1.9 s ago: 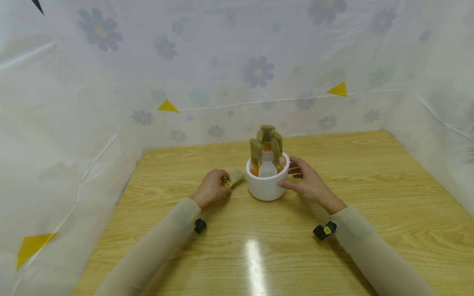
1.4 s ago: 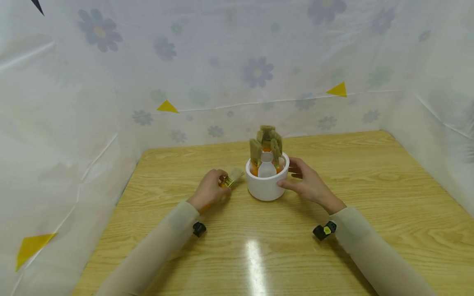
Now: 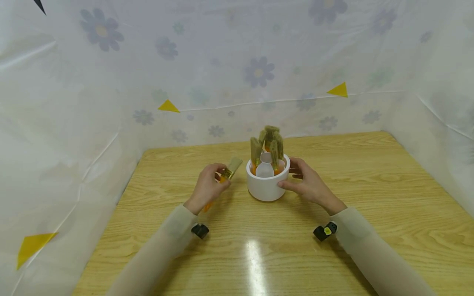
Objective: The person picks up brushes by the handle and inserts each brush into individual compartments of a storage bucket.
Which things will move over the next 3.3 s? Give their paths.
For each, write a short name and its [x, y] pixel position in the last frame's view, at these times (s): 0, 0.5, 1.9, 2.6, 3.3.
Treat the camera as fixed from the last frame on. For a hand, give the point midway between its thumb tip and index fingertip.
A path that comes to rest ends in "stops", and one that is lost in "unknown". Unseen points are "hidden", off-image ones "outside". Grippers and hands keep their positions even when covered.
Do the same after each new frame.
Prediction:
paintbrush with orange handle: [225, 176] [226, 172] [235, 161] [240, 156] [243, 153]
left hand: [231, 175] [233, 170] [241, 157] [246, 153] [249, 150]

